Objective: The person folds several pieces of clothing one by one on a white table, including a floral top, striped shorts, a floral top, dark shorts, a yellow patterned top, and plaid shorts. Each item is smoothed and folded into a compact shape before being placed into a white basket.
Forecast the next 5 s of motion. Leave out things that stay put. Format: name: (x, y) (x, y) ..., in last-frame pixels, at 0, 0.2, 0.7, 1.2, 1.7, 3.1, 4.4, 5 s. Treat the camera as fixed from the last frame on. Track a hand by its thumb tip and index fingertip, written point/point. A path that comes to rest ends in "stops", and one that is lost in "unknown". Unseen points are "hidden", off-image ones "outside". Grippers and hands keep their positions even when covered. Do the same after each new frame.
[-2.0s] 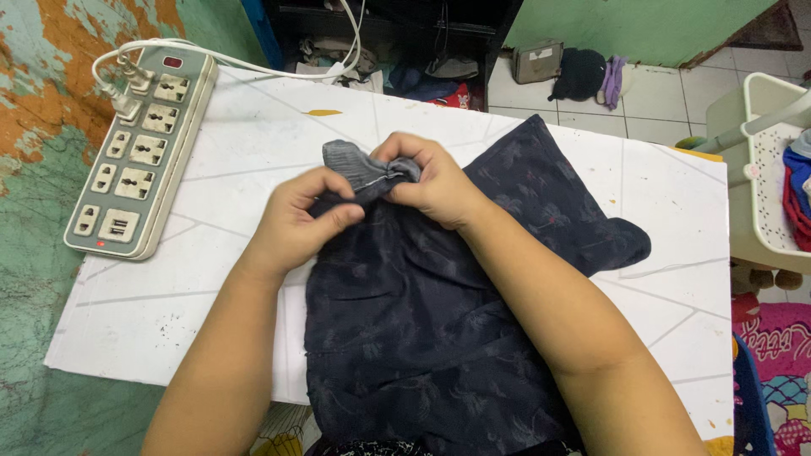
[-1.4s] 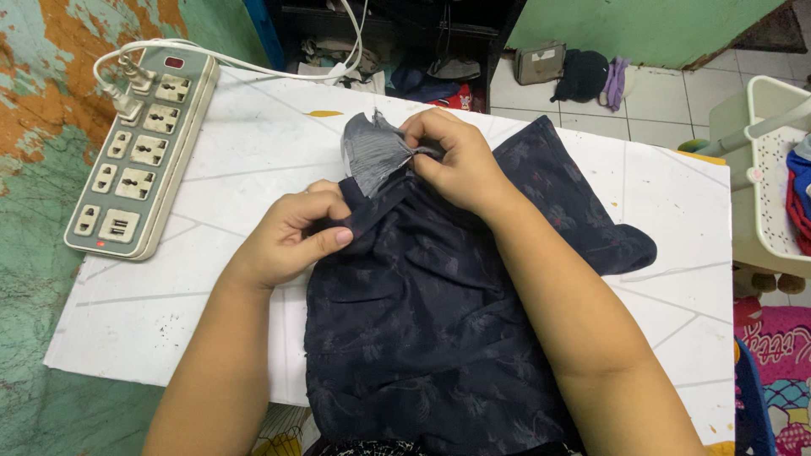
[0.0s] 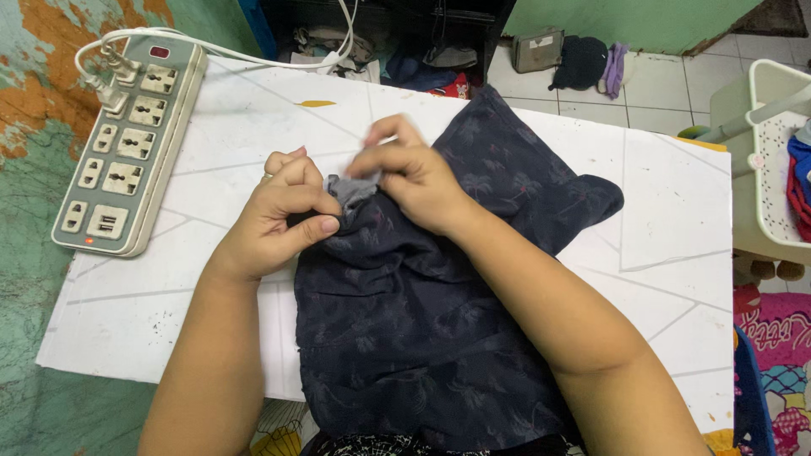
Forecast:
dark palm-print shorts: (433, 285) (433, 285) (440, 296) (466, 305) (473, 320) (531, 276) (528, 266) (514, 286)
left hand: (339, 233)/(332, 226) (345, 235)/(336, 228) (332, 217)/(323, 214) (337, 227)/(324, 223) (361, 235)/(334, 229) (437, 175)/(427, 138) (469, 418)/(478, 353) (401, 409)/(414, 364)
right hand: (382, 184)/(362, 171) (366, 178)/(378, 155) (390, 269)/(346, 253) (400, 282)/(433, 241) (451, 268)/(430, 240) (704, 261)/(704, 239) (553, 434)/(560, 425) (646, 435)/(659, 409)

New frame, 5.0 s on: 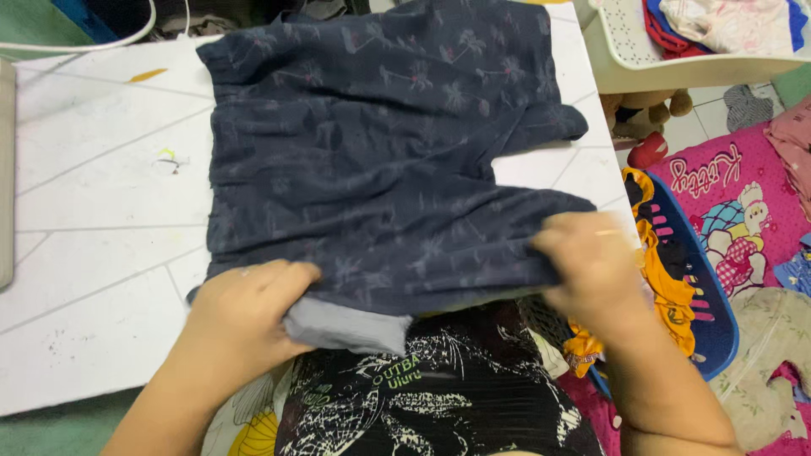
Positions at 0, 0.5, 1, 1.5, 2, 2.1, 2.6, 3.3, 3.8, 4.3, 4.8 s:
dark palm-print shorts: (380, 171) (398, 237) (407, 197) (396, 186) (370, 173) (371, 181) (367, 191) (359, 173) (360, 191) (356, 195) (366, 193)
left hand: (313, 322)/(307, 276) (178, 393)/(190, 372) (179, 177)/(157, 143) (248, 201)/(192, 140) (231, 238)/(158, 169) (210, 226)/(147, 162) (370, 331)/(391, 298) (399, 246)/(402, 237) (392, 289)/(392, 285) (235, 214)/(178, 169) (247, 214)/(188, 149)
right hand: (552, 269)/(545, 237) (770, 430)/(756, 430) (614, 50)/(610, 47) (519, 161)/(522, 118) (533, 248)/(518, 225) (542, 251)/(525, 230) (521, 320)/(500, 290) (514, 284)/(490, 250) (530, 304)/(510, 264) (471, 252)/(465, 201) (496, 252)/(501, 209)

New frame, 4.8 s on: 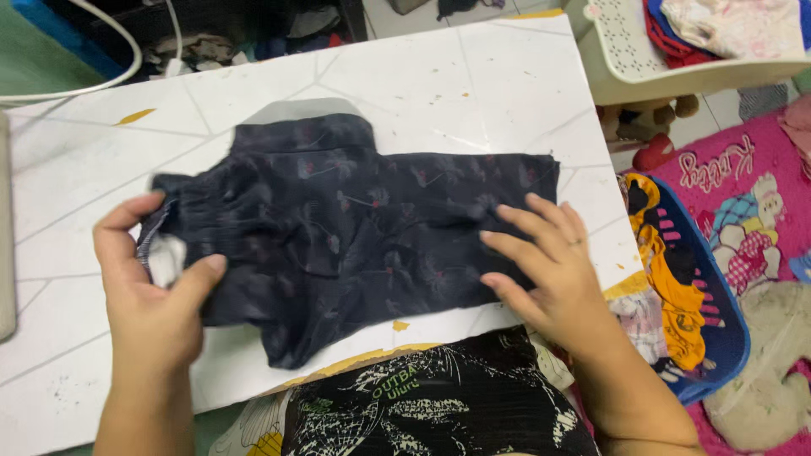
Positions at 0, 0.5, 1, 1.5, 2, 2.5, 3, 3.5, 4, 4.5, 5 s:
dark palm-print shorts: (348, 228) (520, 217) (502, 224) (475, 254) (457, 266) (471, 266) (468, 266) (468, 265) (449, 256) (465, 236) (450, 230)
left hand: (227, 257)/(164, 196) (487, 236)/(490, 220) (437, 164)/(444, 122) (369, 312)/(323, 295) (387, 266)/(378, 244) (406, 297)/(400, 277) (403, 293)/(396, 274) (395, 279)/(387, 261) (379, 228)/(374, 209) (393, 190)/(371, 134) (441, 269)/(439, 174)
right hand: (486, 279)/(489, 236) (586, 290)/(596, 268) (513, 275)/(521, 244) (504, 189)/(496, 160) (484, 235)/(481, 208) (502, 256)/(481, 232) (508, 267)/(506, 248) (502, 263)/(465, 207) (490, 245)/(500, 213) (511, 199)/(513, 141) (454, 253)/(465, 170)

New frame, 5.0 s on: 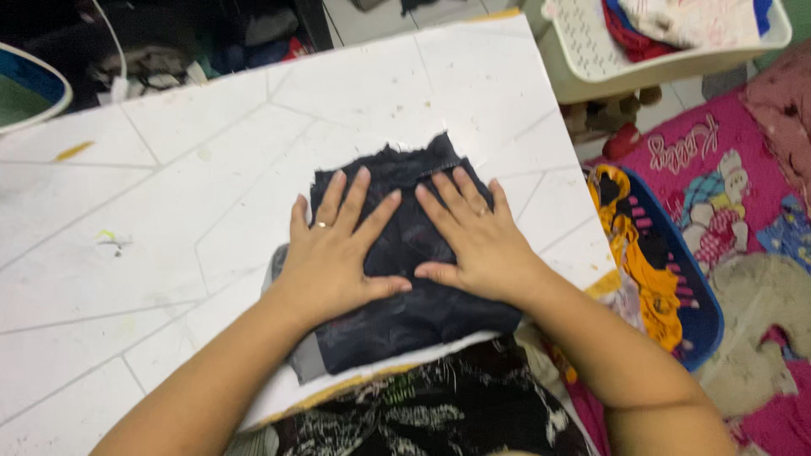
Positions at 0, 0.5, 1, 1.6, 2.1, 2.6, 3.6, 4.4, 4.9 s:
dark palm-print shorts: (399, 260) (409, 254) (510, 264) (765, 189) outside outside (652, 2) stops
yellow chain-patterned top: (562, 373) (562, 373) (562, 373) (562, 373) (562, 373) (562, 373) (632, 233) (761, 249) (348, 202)
left hand: (406, 288)/(395, 193) (394, 243)/(357, 151) (471, 257)/(449, 152) (672, 150)/(640, 89) (667, 171)/(642, 130) (670, 208)/(669, 143) (663, 237)/(675, 225) (697, 239)/(742, 212) (137, 234)/(161, 212)
right hand: (419, 270)/(422, 186) (452, 312)/(440, 255) (552, 309)/(570, 239) (779, 236)/(743, 200) outside outside (577, 266)/(611, 256) (634, 275)/(711, 259) (525, 276)/(539, 255)

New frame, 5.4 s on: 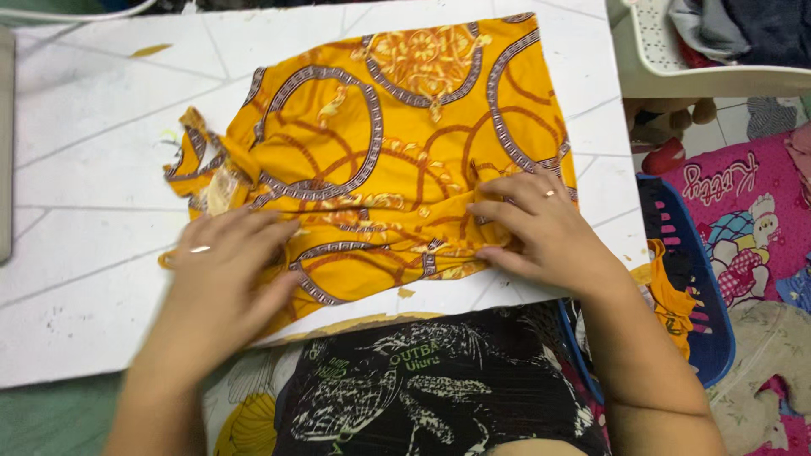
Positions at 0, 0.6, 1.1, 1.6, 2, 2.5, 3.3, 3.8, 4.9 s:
yellow chain-patterned top: (387, 171) (385, 210) (389, 209) (381, 166) (385, 171) (384, 163) (379, 188) (369, 182) (375, 195)
left hand: (290, 278)/(281, 225) (304, 373)/(311, 327) (310, 161)/(291, 112) (339, 314)/(351, 245) (336, 310)/(341, 288) (254, 322)/(258, 288) (212, 238)/(205, 226) (336, 256)/(329, 205) (234, 119)/(230, 99)
right hand: (489, 253)/(485, 218) (505, 309)/(496, 291) (501, 99)/(494, 62) (458, 180)/(454, 151) (422, 365)/(375, 291) (611, 277)/(602, 263) (547, 132)/(565, 104) (436, 226)/(431, 171) (538, 73)/(538, 57)

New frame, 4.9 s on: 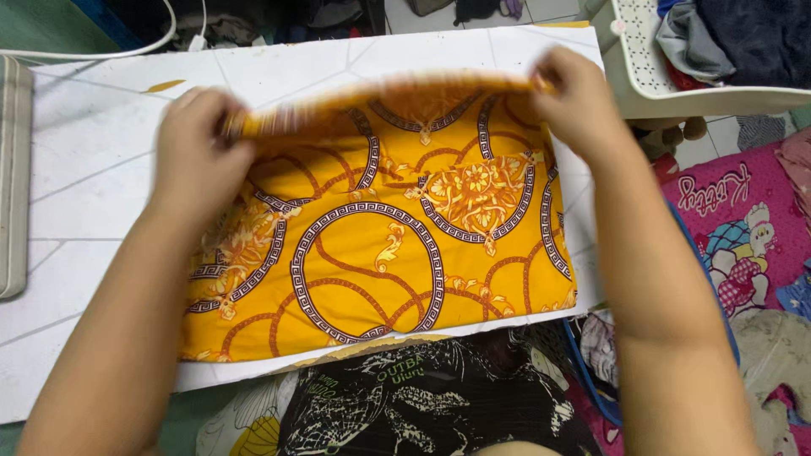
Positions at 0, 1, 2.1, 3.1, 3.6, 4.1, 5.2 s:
yellow chain-patterned top: (380, 222) (374, 259) (378, 271) (376, 280) (345, 277) (356, 282) (411, 207)
left hand: (240, 150)/(237, 131) (297, 254)/(245, 191) (117, 313)/(73, 280) (307, 300)/(315, 253) (387, 330)/(350, 251) (389, 336)/(368, 281) (366, 292)/(348, 238)
right hand: (538, 101)/(538, 85) (455, 255)/(463, 188) (522, 250)/(544, 202) (469, 298)/(450, 245) (387, 320)/(373, 254) (436, 283)/(424, 225) (444, 330)/(423, 300)

